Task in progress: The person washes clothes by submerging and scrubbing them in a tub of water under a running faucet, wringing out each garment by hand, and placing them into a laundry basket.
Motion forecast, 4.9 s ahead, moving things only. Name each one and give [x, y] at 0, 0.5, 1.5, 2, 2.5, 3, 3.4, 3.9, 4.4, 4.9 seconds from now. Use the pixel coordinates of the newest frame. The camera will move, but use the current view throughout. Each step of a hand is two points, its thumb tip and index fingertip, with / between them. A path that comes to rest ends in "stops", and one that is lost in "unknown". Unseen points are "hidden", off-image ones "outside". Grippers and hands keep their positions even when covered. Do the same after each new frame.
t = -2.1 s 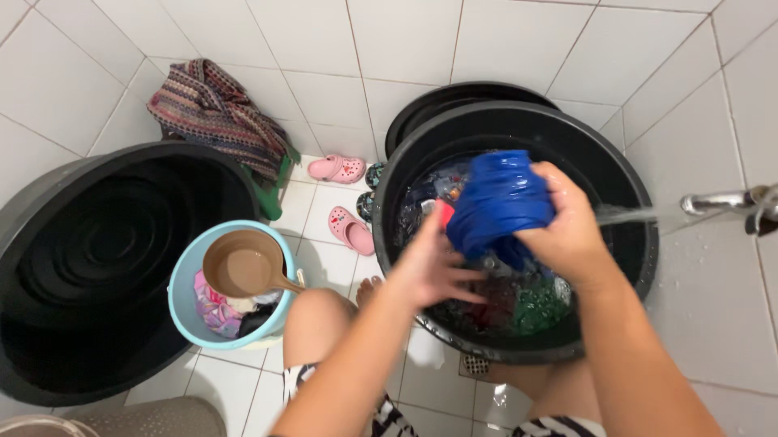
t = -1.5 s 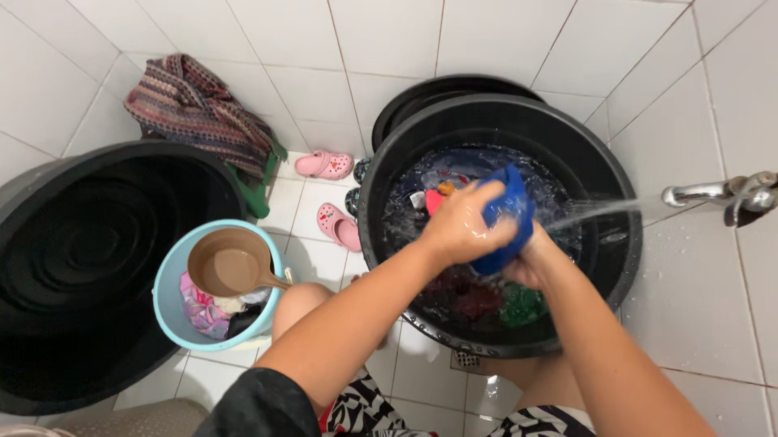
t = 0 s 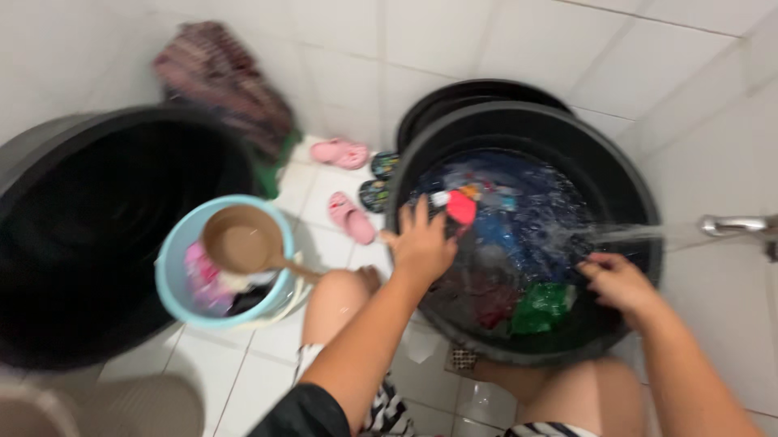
navy shorts with white drawstring: hidden hidden outside [508, 271] [524, 264] [531, 232] [573, 234] [515, 240] [496, 288] [537, 263]
green garment: [540, 308] [540, 308] [540, 308] [540, 308] [540, 308] [506, 274] [515, 295] stops
left hand: [450, 244]/[439, 216] [437, 254]/[422, 251] [566, 240]/[555, 192] [455, 263]/[451, 239] [501, 308]/[481, 263] [510, 254]/[535, 223] [504, 243]/[496, 222] [521, 175]/[547, 192] [496, 200]/[524, 198] [455, 282]/[465, 238]
right hand: [578, 266]/[587, 260] [421, 309]/[423, 301] outside [541, 289]/[551, 252] [556, 251]/[564, 234] [523, 248]/[512, 249] [643, 163]/[620, 166] [522, 273]/[497, 261] [507, 289]/[489, 292] [583, 306]/[592, 264]

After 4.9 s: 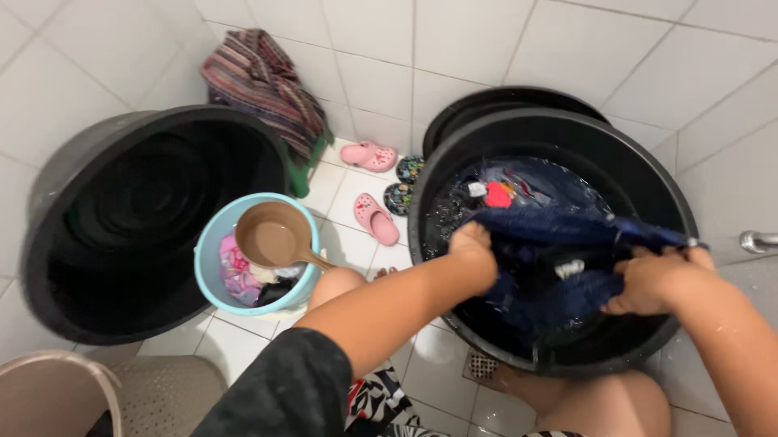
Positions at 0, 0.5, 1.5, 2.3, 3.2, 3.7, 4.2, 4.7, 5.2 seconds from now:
navy shorts with white drawstring: [559, 267] [494, 288] [605, 167] [562, 181] [498, 227] stops
black garment with purple patch: [276, 290] [276, 290] [276, 290] [276, 290] [309, 286] [236, 233] [135, 224] [221, 307] [226, 318]
left hand: [475, 283]/[487, 241] [456, 291]/[452, 273] [516, 189]/[507, 144] [482, 188]/[482, 172] [304, 291]/[301, 287] [206, 213]/[217, 214] unknown
right hand: [606, 313]/[618, 271] [516, 330]/[520, 312] [587, 177]/[619, 140] unknown

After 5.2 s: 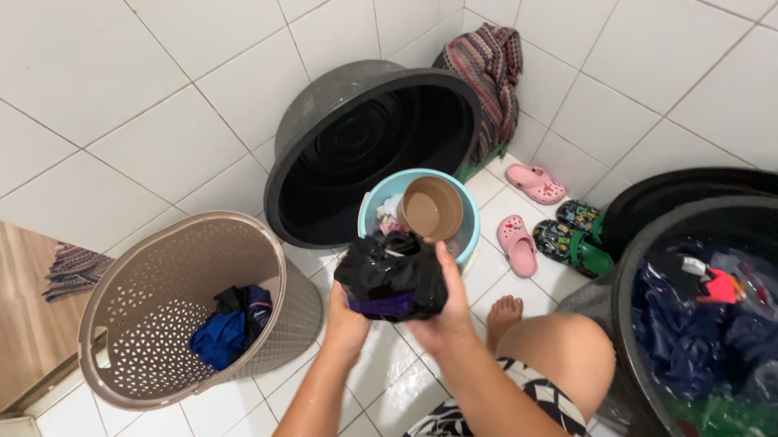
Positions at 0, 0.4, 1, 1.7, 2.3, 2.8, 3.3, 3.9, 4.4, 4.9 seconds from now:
black garment with purple patch: [390, 277] [379, 291] [386, 324] [731, 214] [726, 280] stops
bunch of pale pink and red clothes: hidden [409, 244] [409, 244] [409, 244] [409, 244] [447, 261] [423, 264] [474, 205] [484, 199] [617, 130]
left hand: [368, 279]/[359, 255] [342, 279]/[377, 275] [378, 324]/[368, 292] [408, 292]/[395, 276] [420, 296]/[402, 269] [430, 285]/[435, 281] [418, 287]/[414, 288] [454, 238]/[466, 230] [394, 214]/[397, 202] [488, 208]/[475, 195]
right hand: [443, 246]/[401, 244] [381, 263]/[386, 259] [381, 284]/[379, 294] [729, 220]/outside [481, 260]/[480, 248] [473, 284]/[474, 270] [477, 292]/[477, 282] [453, 294]/[486, 247] [536, 169]/[527, 166] outside

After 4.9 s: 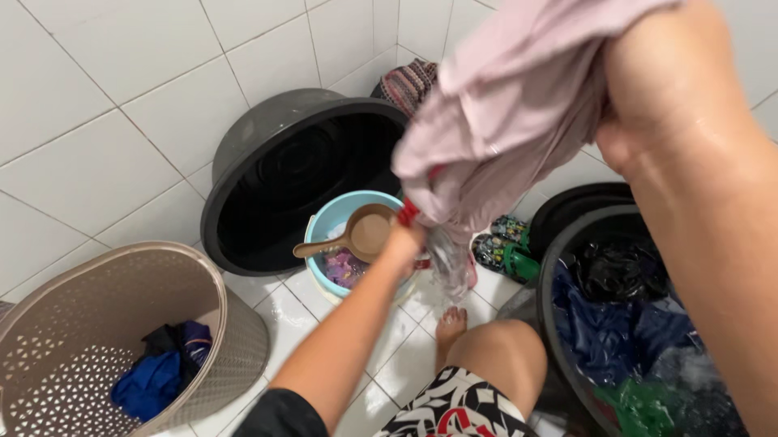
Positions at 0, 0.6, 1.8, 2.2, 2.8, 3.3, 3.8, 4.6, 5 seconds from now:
bunch of pale pink and red clothes: [492, 134] [384, 216] [642, 342] [580, 370] [567, 375] [657, 356] stops
brown plastic water dipper: [371, 233] [371, 233] [371, 233] [371, 233] [371, 233] [371, 233] [372, 235] [334, 217] [378, 247]
left hand: [422, 215]/[411, 204] [356, 202]/[365, 200] [587, 372]/[615, 323] [543, 388]/[549, 346] [553, 379]/[556, 362] [469, 245]/[478, 237] [332, 269]/[318, 243] [313, 272]/[310, 253] [424, 258]/[421, 231]
right hand: outside [417, 158]/[420, 137] [681, 414]/[705, 372] [550, 404]/[555, 396] [559, 383]/[568, 393] [539, 248]/[545, 246] [529, 265]/[536, 253] [514, 262]/[522, 259] [536, 271]/[557, 255]

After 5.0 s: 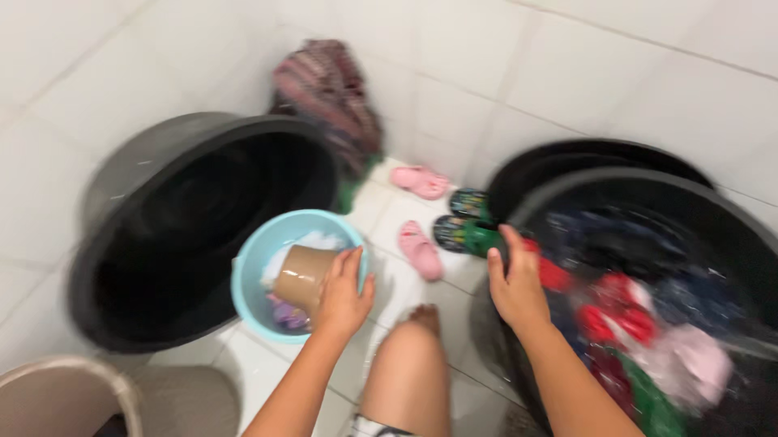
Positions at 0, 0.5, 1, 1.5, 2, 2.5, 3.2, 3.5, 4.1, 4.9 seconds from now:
navy shorts with white drawstring: [542, 291] [542, 291] [630, 305] [752, 323] [594, 314] [512, 323] [764, 353] outside [615, 312] [524, 332]
green garment: [653, 401] [653, 401] [559, 342] [625, 351] [586, 340] [586, 340] hidden hidden hidden hidden
left hand: [369, 276]/[358, 245] [549, 333]/[551, 277] [506, 349]/[511, 323] [556, 270]/[557, 262] [530, 316]/[532, 272] [488, 359]/[490, 327] [561, 356]/[532, 293] [669, 324]/[674, 320] [713, 273]/[694, 244] [489, 331]/[490, 311]
right hand: [494, 258]/[513, 232] [596, 380]/[604, 338] [556, 376]/[591, 346] outside [633, 335]/[645, 322] [527, 393]/[553, 369] outside outside [584, 343]/[622, 305] [566, 382]/[572, 371]

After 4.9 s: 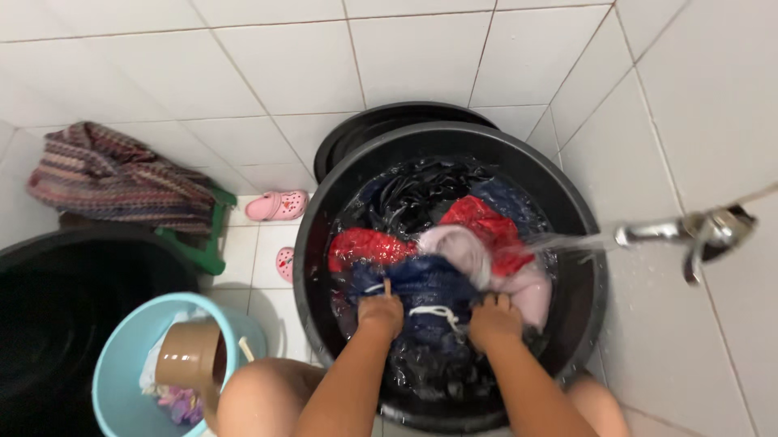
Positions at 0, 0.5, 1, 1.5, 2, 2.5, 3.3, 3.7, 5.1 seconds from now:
navy shorts with white drawstring: [428, 297] [430, 296] [440, 280] [449, 240] [510, 252] [415, 270] [454, 304] outside hidden
left hand: [392, 317]/[388, 297] [428, 222]/[435, 214] [409, 358]/[415, 316] [428, 273]/[394, 229] [463, 277]/[445, 225] [344, 252]/[398, 233] [438, 334]/[432, 274] outside [417, 339]/[408, 293]
right hand: [476, 322]/[479, 308] [428, 302]/[435, 225] [433, 335]/[427, 304] [485, 233]/[484, 196] [498, 232]/[459, 212] [465, 241]/[439, 212] [456, 239]/[434, 258] outside/[45, 429] [458, 347]/[469, 315]

